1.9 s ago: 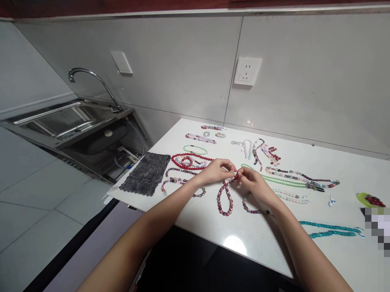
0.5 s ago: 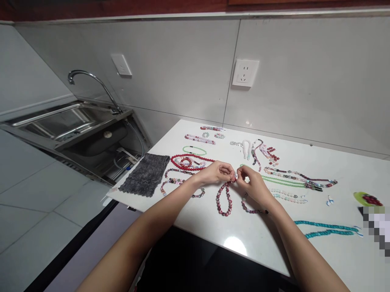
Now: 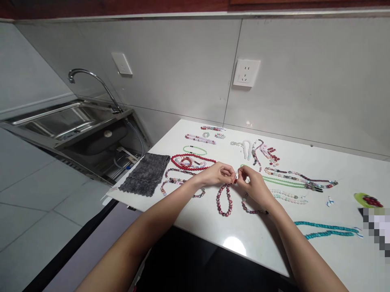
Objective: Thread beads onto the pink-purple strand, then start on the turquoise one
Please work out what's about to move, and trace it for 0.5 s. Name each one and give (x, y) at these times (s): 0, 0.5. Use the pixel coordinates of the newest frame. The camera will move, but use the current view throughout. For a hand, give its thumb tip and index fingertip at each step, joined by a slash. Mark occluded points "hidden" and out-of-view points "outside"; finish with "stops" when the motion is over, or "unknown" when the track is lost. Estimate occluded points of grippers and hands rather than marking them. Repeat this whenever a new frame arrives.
left hand: (232, 183)/(235, 181) (234, 166)/(234, 167)

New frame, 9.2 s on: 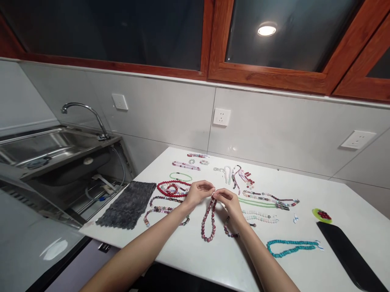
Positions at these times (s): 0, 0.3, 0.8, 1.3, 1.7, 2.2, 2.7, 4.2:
right hand: (216, 196)/(215, 196) (215, 196)/(215, 196) (218, 193)/(213, 192) (217, 196)/(214, 194) (220, 193)/(217, 193) (222, 190)/(220, 193) (222, 189)/(219, 194) (218, 191)/(220, 190)

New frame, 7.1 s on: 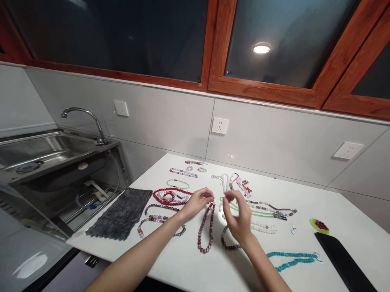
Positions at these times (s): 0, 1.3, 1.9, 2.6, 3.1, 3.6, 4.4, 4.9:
left hand: (215, 199)/(214, 199) (216, 202)/(216, 204) (213, 203)/(212, 205) (213, 204)/(208, 205) (214, 205)/(209, 203) (214, 207)/(210, 204) (213, 204)/(211, 203) (214, 206)/(214, 203)
right hand: (225, 199)/(223, 194) (217, 205)/(218, 206) (217, 207)/(218, 207) (214, 206)/(213, 206) (214, 207)/(214, 207) (218, 209)/(216, 210) (217, 204)/(215, 202) (218, 205)/(218, 207)

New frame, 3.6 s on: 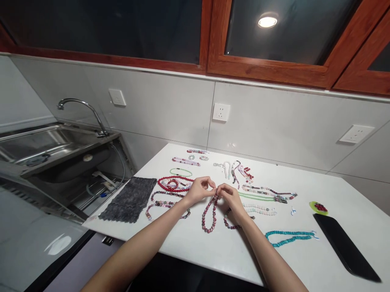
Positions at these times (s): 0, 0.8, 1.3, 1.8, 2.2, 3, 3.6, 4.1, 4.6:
left hand: (217, 191)/(213, 189) (216, 189)/(214, 188) (217, 190)/(216, 188) (213, 190)/(214, 188) (212, 194)/(212, 191) (214, 196)/(212, 193) (214, 202)/(211, 197) (211, 207)/(210, 200) (212, 208)/(210, 201)

